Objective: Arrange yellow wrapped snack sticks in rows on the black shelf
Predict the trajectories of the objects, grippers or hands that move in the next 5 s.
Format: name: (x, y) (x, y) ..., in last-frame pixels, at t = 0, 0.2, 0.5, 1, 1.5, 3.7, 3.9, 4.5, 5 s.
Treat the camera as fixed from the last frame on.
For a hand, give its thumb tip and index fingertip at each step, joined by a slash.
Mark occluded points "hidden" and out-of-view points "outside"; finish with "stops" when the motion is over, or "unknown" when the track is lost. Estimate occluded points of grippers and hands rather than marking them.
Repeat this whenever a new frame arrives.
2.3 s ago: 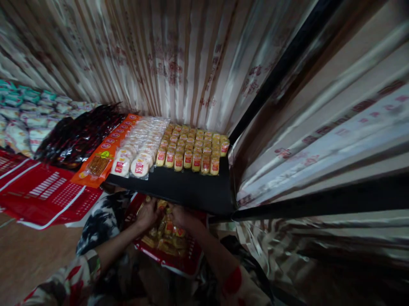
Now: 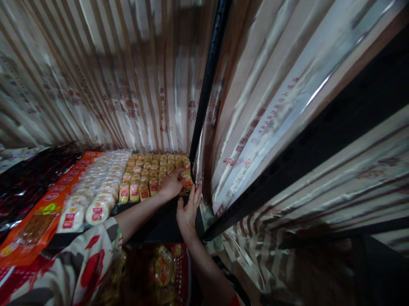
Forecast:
yellow wrapped snack with red label: (186, 178) (189, 175) (193, 172) (190, 171) stops
left hand: (184, 179)/(185, 171) (187, 176)/(189, 169) (191, 170)/(192, 166) (187, 169)/(188, 167) (186, 167)/(186, 164) (133, 266)/(138, 260) (133, 264)/(137, 259) (128, 258)/(130, 253) (116, 279)/(115, 262)
right hand: (184, 200)/(194, 184) (185, 198)/(194, 182) (184, 197)/(192, 181) (183, 198)/(188, 184) (180, 200)/(183, 187) unknown

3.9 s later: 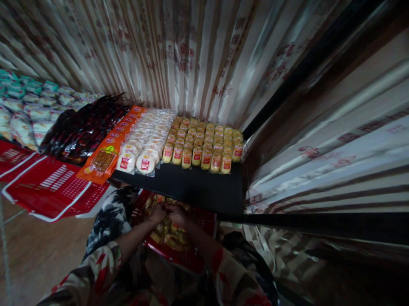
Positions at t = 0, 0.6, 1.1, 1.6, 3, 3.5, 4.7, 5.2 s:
yellow wrapped snack with red label: hidden hidden (163, 228) (186, 220) (240, 159) (248, 152) (243, 158) hidden
left hand: (167, 211)/(171, 210) (166, 207)/(167, 204) (161, 221)/(159, 207) (181, 216)/(176, 208) (240, 160)/(237, 154) (247, 154)/(250, 144) (243, 157)/(243, 156) (244, 163)/(241, 163)

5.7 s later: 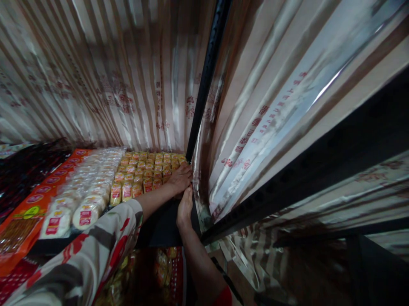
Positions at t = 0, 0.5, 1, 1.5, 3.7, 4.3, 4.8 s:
yellow wrapped snack with red label: hidden hidden hidden hidden (130, 261) (157, 225) (182, 192)
left hand: (190, 181)/(192, 178) (189, 180)/(189, 180) (190, 182)/(192, 181) (156, 205)/(164, 198) unknown
right hand: (190, 188)/(189, 184) (189, 188)/(188, 184) (189, 188)/(189, 183) (160, 216)/(158, 201) (115, 286)/(120, 270) (147, 255)/(153, 232) (177, 216)/(185, 198)

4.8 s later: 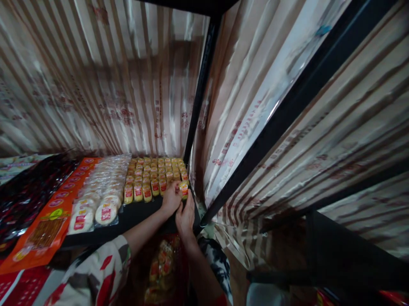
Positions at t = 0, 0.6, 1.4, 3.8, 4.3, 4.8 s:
yellow wrapped snack with red label: (183, 189) (190, 181) (186, 179) stops
left hand: (179, 193)/(181, 185) (186, 182)/(188, 176) (185, 180)/(185, 174) (133, 258)/(137, 254) (132, 252)/(135, 250) (133, 254)/(139, 244)
right hand: (183, 205)/(188, 191) (187, 195)/(193, 182) (186, 195)/(187, 182) (145, 268)/(139, 270) unknown

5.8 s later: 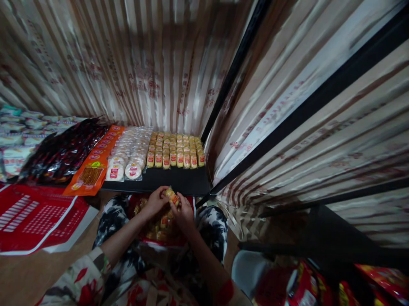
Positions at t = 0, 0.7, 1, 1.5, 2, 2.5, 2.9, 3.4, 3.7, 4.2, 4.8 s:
yellow wrapped snack with red label: (173, 197) (198, 169) (203, 165) (202, 162) (201, 161) (201, 160) (202, 157) (201, 162) stops
left hand: (168, 198)/(170, 189) (198, 169)/(201, 163) (204, 165)/(207, 160) (203, 161)/(205, 157) (201, 160)/(204, 155) (201, 159)/(203, 154) (202, 161)/(206, 160) (196, 174)/(202, 172) (181, 196)/(187, 196) unknown
right hand: (174, 203)/(176, 193) (199, 176)/(205, 168) (202, 173)/(208, 165) (200, 169)/(207, 162) (201, 168)/(205, 159) (200, 169)/(205, 161) (199, 169)/(205, 160) (199, 175)/(203, 165) (186, 195)/(181, 185) (161, 216)/(156, 214) (153, 226)/(151, 223)

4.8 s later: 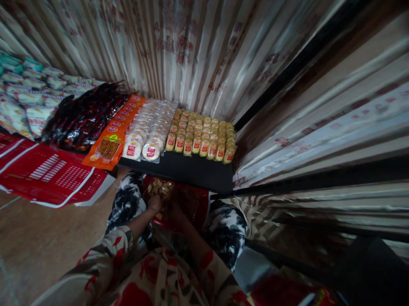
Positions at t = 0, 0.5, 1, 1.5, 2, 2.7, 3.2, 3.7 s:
yellow wrapped snack with red label: hidden hidden (171, 202) (180, 199) (181, 198) (187, 188) (198, 172) (199, 155)
left hand: (161, 201)/(161, 200) (160, 201)/(161, 196) (166, 202)/(165, 195) (172, 200)/(174, 200) (174, 194)/(174, 203) (184, 186)/(184, 183) (196, 169)/(195, 163) (193, 160)/(195, 154)
right hand: (165, 209)/(162, 205) (174, 205)/(170, 200) (180, 206)/(177, 199) (190, 196)/(186, 192) (190, 196)/(190, 191) (194, 195)/(196, 191) (197, 178)/(200, 170) (198, 161)/(202, 156)

